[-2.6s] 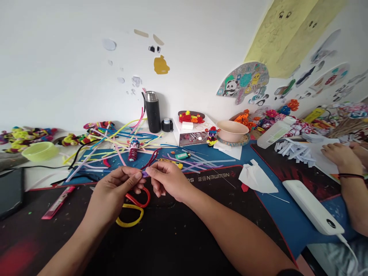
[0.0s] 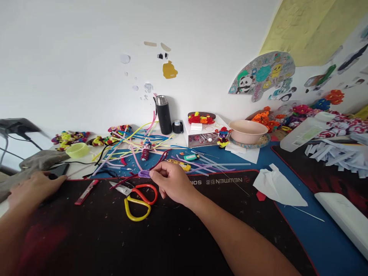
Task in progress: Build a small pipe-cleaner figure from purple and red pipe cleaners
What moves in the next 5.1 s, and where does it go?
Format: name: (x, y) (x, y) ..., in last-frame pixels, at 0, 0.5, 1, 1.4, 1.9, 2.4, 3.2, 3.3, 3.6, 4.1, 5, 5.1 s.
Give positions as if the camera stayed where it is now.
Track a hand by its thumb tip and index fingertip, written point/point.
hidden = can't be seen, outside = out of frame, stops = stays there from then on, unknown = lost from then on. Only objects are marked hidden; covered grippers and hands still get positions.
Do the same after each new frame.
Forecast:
small folded purple pipe cleaner: (144, 174) (145, 176) (148, 174) stops

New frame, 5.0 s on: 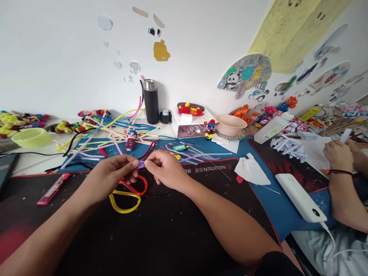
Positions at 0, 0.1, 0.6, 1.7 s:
small folded purple pipe cleaner: (141, 164) (140, 163) (150, 171) (149, 171)
left hand: (144, 162)/(138, 172) (143, 161)/(137, 171) (150, 167)/(147, 172) (133, 156)/(131, 154)
right hand: (144, 163)/(147, 167) (143, 162)/(147, 166) (148, 149)/(153, 155) (166, 134)/(166, 141)

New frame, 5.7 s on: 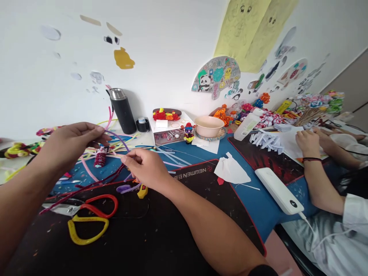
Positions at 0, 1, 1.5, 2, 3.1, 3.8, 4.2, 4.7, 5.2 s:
long purple pipe cleaner: (122, 142) (125, 135) (123, 138) (98, 150) (101, 170) (80, 165) (87, 163) (106, 158) (108, 157)
left hand: (105, 128)/(102, 131) (90, 104)/(96, 111) (99, 108)/(99, 116) (40, 107)/(37, 120) (62, 155)/(63, 166) (54, 174)/(77, 159) (81, 158)/(81, 160) (88, 162)/(84, 158) (94, 163)/(91, 159)
right hand: (121, 158)/(125, 162) (143, 145)/(140, 142) (140, 150)/(140, 151) (146, 145)/(146, 142) (108, 175)/(108, 187) (109, 172)/(111, 186) (108, 170)/(105, 184) (112, 164)/(113, 165) (114, 161)/(112, 161)

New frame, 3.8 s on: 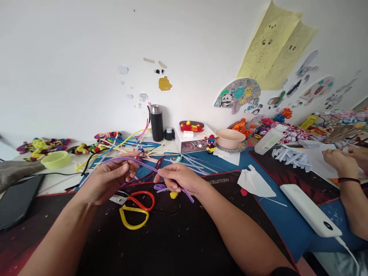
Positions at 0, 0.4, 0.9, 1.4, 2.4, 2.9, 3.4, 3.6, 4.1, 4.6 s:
long purple pipe cleaner: (140, 163) (141, 162) (151, 160) (152, 159) (153, 165) (145, 170) (143, 172) (141, 172) (139, 170) (148, 182)
left hand: (129, 167)/(136, 158) (138, 158)/(135, 160) (137, 161)/(138, 158) (139, 163)/(140, 159) (144, 160)/(145, 162) (146, 164)/(142, 163) (143, 162)/(140, 161) (141, 163)/(136, 162) (135, 162)/(134, 160) (148, 167)/(143, 168)
right hand: (157, 171)/(156, 182) (155, 169)/(151, 180) (159, 164)/(156, 166) (159, 162)/(155, 163) (154, 167)/(155, 179) (146, 181)/(153, 192) (144, 185)/(152, 196) (145, 184)/(152, 195) (147, 181)/(153, 191) (151, 171)/(151, 181)

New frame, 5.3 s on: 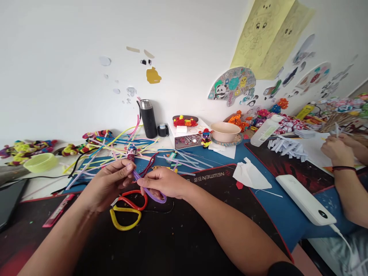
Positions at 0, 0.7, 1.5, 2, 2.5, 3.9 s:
long purple pipe cleaner: (146, 186) (142, 176) (139, 173) (139, 169) (141, 172) (132, 167)
left hand: (133, 166)/(132, 170) (139, 167)/(134, 170) (131, 164)/(127, 168) (140, 169)/(140, 168) (143, 168)/(142, 177) (128, 160)/(126, 160)
right hand: (133, 180)/(143, 194) (132, 184)/(145, 189) (134, 180)/(136, 190) (140, 170)/(144, 184) (142, 170)/(143, 184) (137, 180)/(146, 183)

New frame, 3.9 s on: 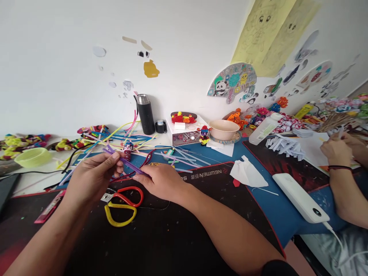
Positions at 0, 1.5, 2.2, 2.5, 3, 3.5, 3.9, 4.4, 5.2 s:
long purple pipe cleaner: (128, 163) (122, 161) (138, 156) (140, 157) (142, 160) (135, 170) (135, 172) (134, 176) (131, 162)
left hand: (123, 156)/(122, 156) (114, 153)/(109, 153) (131, 155)/(127, 156) (134, 159)/(133, 158) (136, 161)/(137, 160) (134, 165)/(131, 170) (137, 171)/(134, 176) (135, 173)/(136, 171) (133, 161)/(127, 162)
right hand: (133, 176)/(142, 180) (135, 172)/(148, 185) (139, 159)/(144, 170) (144, 154)/(147, 164) (146, 154)/(143, 160) (129, 174)/(137, 180) (128, 182)/(137, 186) (127, 187)/(136, 190) (133, 170)/(136, 169)

